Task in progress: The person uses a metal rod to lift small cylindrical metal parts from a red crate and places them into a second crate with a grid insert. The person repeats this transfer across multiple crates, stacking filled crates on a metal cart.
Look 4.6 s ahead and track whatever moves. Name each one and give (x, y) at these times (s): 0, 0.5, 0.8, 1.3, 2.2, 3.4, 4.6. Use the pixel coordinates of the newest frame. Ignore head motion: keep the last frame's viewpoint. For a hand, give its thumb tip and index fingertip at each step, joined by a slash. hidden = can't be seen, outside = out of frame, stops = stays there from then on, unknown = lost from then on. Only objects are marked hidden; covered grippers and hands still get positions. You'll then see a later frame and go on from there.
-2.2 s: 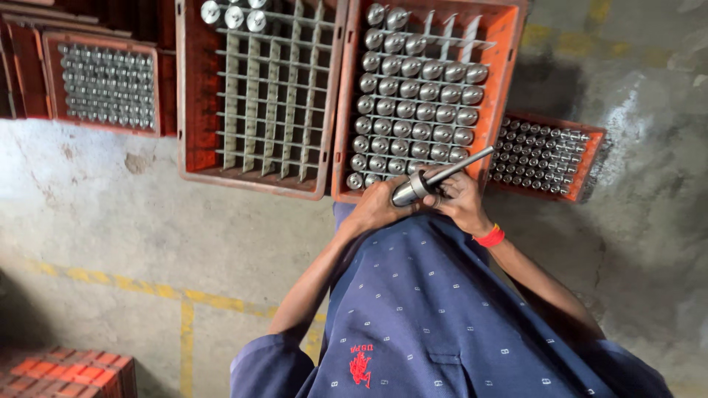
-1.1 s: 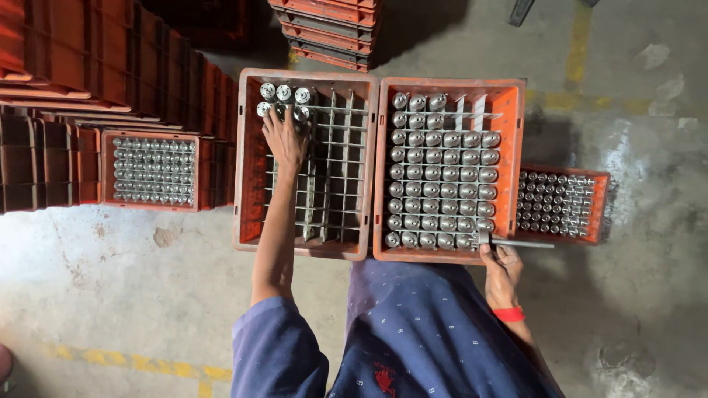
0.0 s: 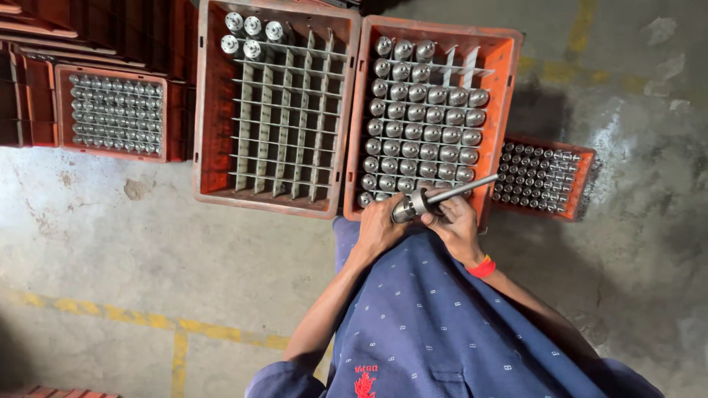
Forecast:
metal rod tool with round head: (451, 192) (511, 186) (511, 200) (500, 213) (465, 216) (533, 195) (475, 218)
small steel cylindrical part: (405, 210) (420, 162) (436, 74) (443, 77) stops
small steel cylindrical part: (274, 30) (274, 30) (274, 30) (274, 30) (292, 102) (420, 109) (447, 55)
small steel cylindrical part: (252, 49) (252, 49) (252, 49) (252, 49) (252, 49) (252, 49) (248, 71)
left hand: (409, 220)/(406, 202) (427, 172)/(414, 141) (430, 82)/(449, 58) (308, 75)/(303, 43) (278, 121)/(285, 75) (410, 124)/(425, 80) (265, 81)/(238, 60)
right hand: (423, 217)/(429, 194) (478, 196)/(487, 180) (483, 207)/(491, 193) (471, 220)/(480, 206) (438, 225)/(445, 211) (496, 201)/(511, 185) (445, 223)/(454, 209)

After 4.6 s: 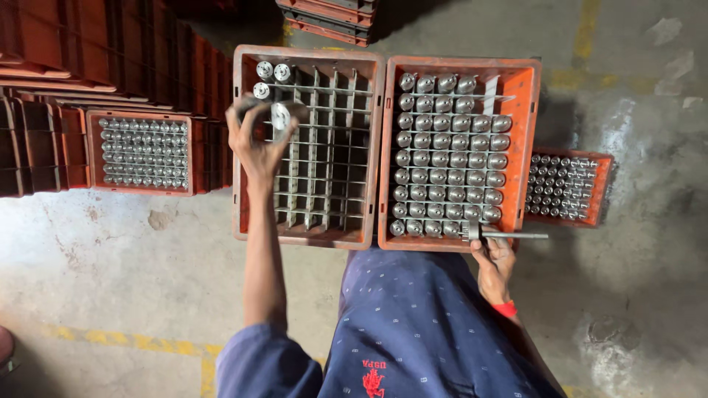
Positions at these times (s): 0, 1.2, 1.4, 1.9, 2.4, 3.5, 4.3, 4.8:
metal rod tool with round head: (502, 234) (557, 206) (547, 217) (529, 220) (499, 228) (519, 214) (541, 236) (511, 237)
small steel cylindrical part: (280, 115) (453, 135) (475, 103) (484, 105) stops
small steel cylindrical part: (261, 91) (261, 91) (261, 91) (261, 91) (261, 94) (453, 221) (503, 105) (503, 105)
left hand: (294, 121)/(269, 104) (453, 150)/(450, 113) (452, 115)/(479, 82) (321, 122)/(318, 94) (265, 90)/(247, 71) (455, 235)/(445, 207) (407, 129)/(397, 114) (287, 84)/(271, 57)
right hand: (472, 242)/(480, 226) (523, 210)/(534, 197) (518, 222)/(527, 209) (499, 226)/(506, 213) (474, 236)/(481, 223) (494, 230)/(501, 211) (512, 239)/(520, 227) (481, 244)/(491, 229)

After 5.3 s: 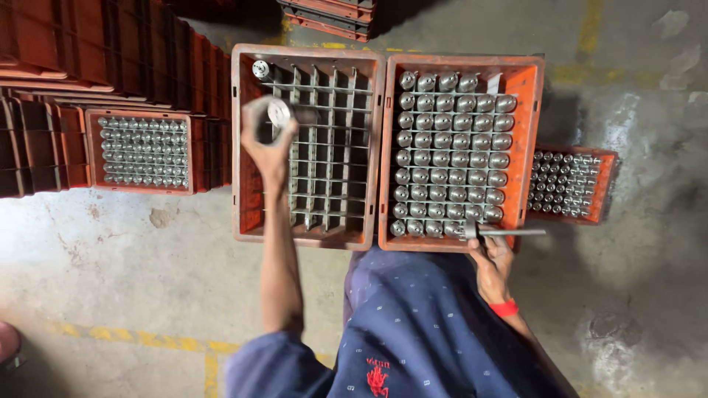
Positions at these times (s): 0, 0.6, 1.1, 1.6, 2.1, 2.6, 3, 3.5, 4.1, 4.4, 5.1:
metal rod tool with round head: (498, 232) (483, 230) (561, 210) (543, 233) (521, 249) (487, 221) (481, 224) (515, 236) (581, 230) (559, 246) (459, 275)
small steel cylindrical part: (278, 113) (446, 244) (455, 119) (489, 88) stops
small steel cylindrical part: (261, 70) (261, 70) (261, 70) (261, 70) (262, 70) (344, 167) (433, 244) (466, 247) (474, 132) (507, 86) (510, 86)
left hand: (296, 124)/(279, 103) (449, 256)/(447, 230) (454, 131)/(449, 90) (383, 104)/(372, 85) (272, 69)/(252, 60) (367, 165)/(363, 168) (437, 251)/(430, 231) (461, 254)/(459, 232) (470, 145)/(461, 109) (473, 92)/(498, 68) (437, 248)/(436, 230)
right hand: (470, 242)/(476, 226) (461, 255)/(461, 230) (528, 213)/(538, 201) (512, 239)/(519, 226) (494, 254)/(502, 238) (462, 231)/(468, 216) (455, 250)/(458, 226) (485, 257)/(491, 233) (548, 232)/(558, 224) (535, 248)/(541, 237) (449, 258)/(437, 267)

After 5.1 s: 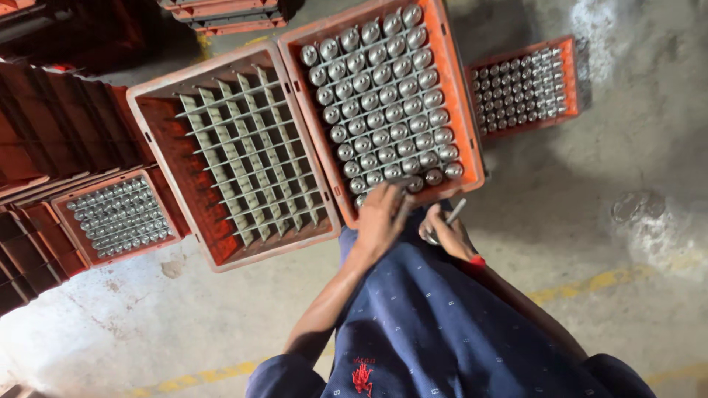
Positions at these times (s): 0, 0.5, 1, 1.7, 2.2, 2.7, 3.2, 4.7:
metal rod tool with round head: (448, 219) (409, 195) (502, 172) (527, 144) hidden hidden hidden (509, 183)
red crate of domed metal parts: (383, 105) (377, 103) (415, 142) (431, 169) (468, 209) (560, 132) (532, 96) (533, 104)
left hand: (409, 204)/(402, 187) (373, 216)/(374, 198) (476, 224)/(462, 192) (346, 183)/(349, 189) (399, 260)/(397, 274) (496, 142)/(478, 146) (476, 99)/(449, 109) (468, 299)/(479, 305)
right hand: (432, 207)/(425, 220) (390, 181)/(381, 185) (470, 180)/(470, 184) (508, 165)/(500, 154) (547, 179)/(555, 169) (601, 116)/(607, 111) (556, 67)/(564, 58) (477, 183)/(475, 196)

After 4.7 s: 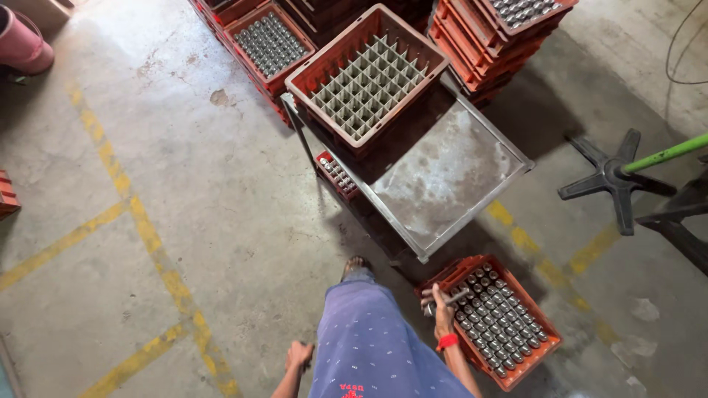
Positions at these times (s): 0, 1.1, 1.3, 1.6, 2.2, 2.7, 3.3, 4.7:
metal rod tool with round head: (445, 302) (439, 176) (464, 205) (483, 223) (476, 223) (494, 246) (491, 244) (333, 178)
red crate with grid insert: (367, 80) (404, 131) (429, 149) (448, 164) (444, 163) (464, 180) (464, 178) (422, 171)
left hand: (316, 341)/(312, 356) (296, 158)/(290, 159) (363, 140)/(356, 131) (386, 157)/(384, 145) (370, 172)/(365, 160) (371, 179)/(369, 172) (347, 162)/(370, 179) (237, 210)/(238, 215)
right hand: (434, 275)/(421, 285) (419, 168)/(424, 176) (440, 196)/(447, 212) (462, 210)/(474, 226) (460, 214)/(466, 229) (479, 232)/(489, 247) (473, 232)/(492, 230) (324, 163)/(321, 171)

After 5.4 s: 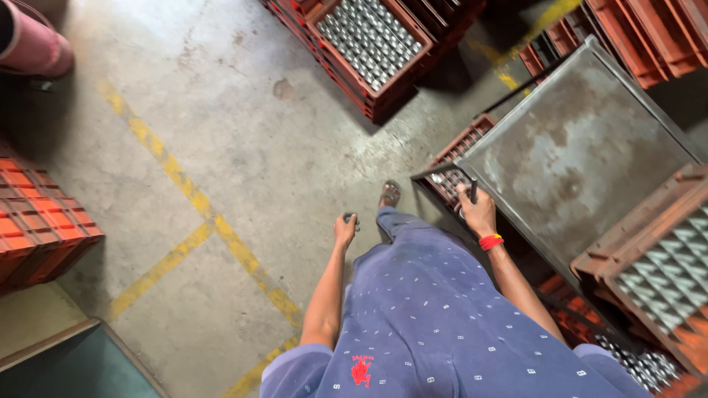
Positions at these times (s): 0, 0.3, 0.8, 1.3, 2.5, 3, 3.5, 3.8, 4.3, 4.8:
metal rod tool with round head: (472, 195) (432, 156) (402, 144) (403, 107) (370, 179) (374, 244) (489, 266) (527, 289) (519, 268) (509, 257)
red crate of flat-topped metal parts: (368, 39) (368, 39) (368, 39) (368, 39) (377, 124) (347, 169) (426, 192) (510, 195) (581, 178) (584, 180)
left hand: (360, 203)/(359, 205) (317, 208)/(315, 212) (303, 158)/(302, 164) (300, 142)/(301, 148) (384, 100)/(379, 92) (324, 130)/(317, 131) (377, 136)/(372, 136) (504, 125)/(474, 125) (650, 145)/(630, 124) (668, 152)/(657, 127)
right hand: (454, 178)/(454, 186) (416, 128)/(414, 147) (408, 113)/(387, 132) (404, 82)/(398, 99) (366, 157)/(360, 162) (360, 225)/(363, 228) (467, 259)/(473, 258) (506, 271)/(511, 267) (518, 240)/(509, 240) (509, 240)/(490, 244)

